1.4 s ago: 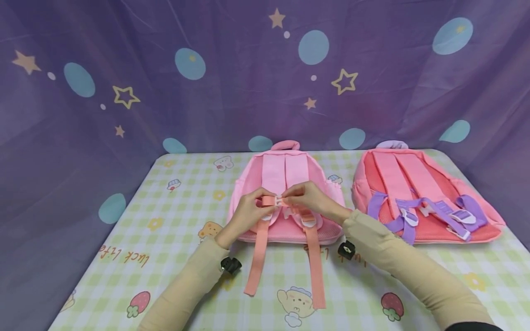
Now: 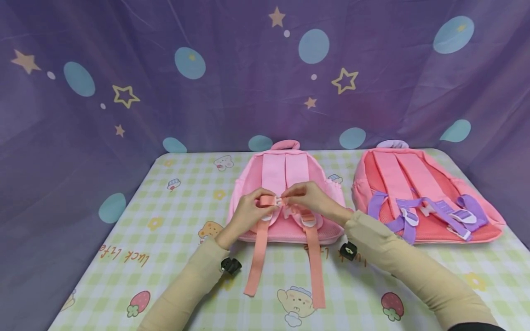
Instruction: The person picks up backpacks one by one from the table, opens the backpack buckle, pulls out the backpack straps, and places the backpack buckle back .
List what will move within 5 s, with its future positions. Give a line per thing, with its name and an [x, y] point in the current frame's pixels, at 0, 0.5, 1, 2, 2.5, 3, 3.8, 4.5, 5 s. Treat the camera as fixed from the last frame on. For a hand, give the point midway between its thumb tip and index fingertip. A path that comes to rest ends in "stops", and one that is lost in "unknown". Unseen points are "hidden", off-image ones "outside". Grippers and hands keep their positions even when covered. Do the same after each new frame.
left hand: [270, 202] [269, 202] [270, 203] [268, 203] [266, 205] [265, 208] [266, 210] [269, 208] [270, 216]

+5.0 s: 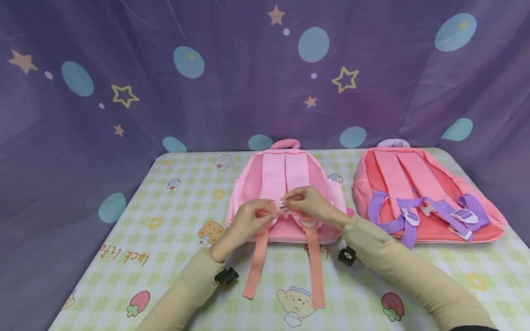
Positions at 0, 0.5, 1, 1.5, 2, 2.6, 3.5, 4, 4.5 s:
small pink buckle: [282, 205] [282, 207] [284, 207] [285, 208] [286, 209] [288, 210] [289, 213] stops
peach chest strap: [269, 211] [274, 221] [285, 229] [287, 228] [286, 227] [288, 225] [290, 224] [288, 220] [284, 218]
left hand: [269, 216] [272, 221] [269, 208] [273, 204] [274, 205] [275, 203] [278, 211] [277, 211] [274, 205]
right hand: [278, 203] [278, 205] [281, 207] [281, 207] [281, 209] [283, 210] [285, 214] stops

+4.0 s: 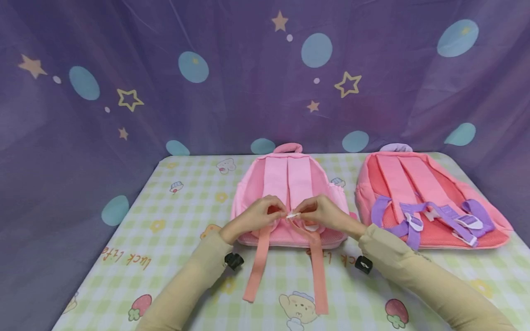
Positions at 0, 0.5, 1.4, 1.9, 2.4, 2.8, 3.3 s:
small pink buckle: [292, 215] [292, 219] [292, 226] [293, 226] [293, 228] [293, 232] [299, 234]
peach chest strap: [291, 223] [287, 222] [280, 207] [280, 207] [279, 207] [279, 208] [281, 211]
left hand: [280, 214] [277, 208] [271, 202] [269, 201] [268, 202] [270, 203] [271, 205]
right hand: [288, 216] [288, 219] [289, 224] [288, 227] [288, 229] [290, 232] [293, 233]

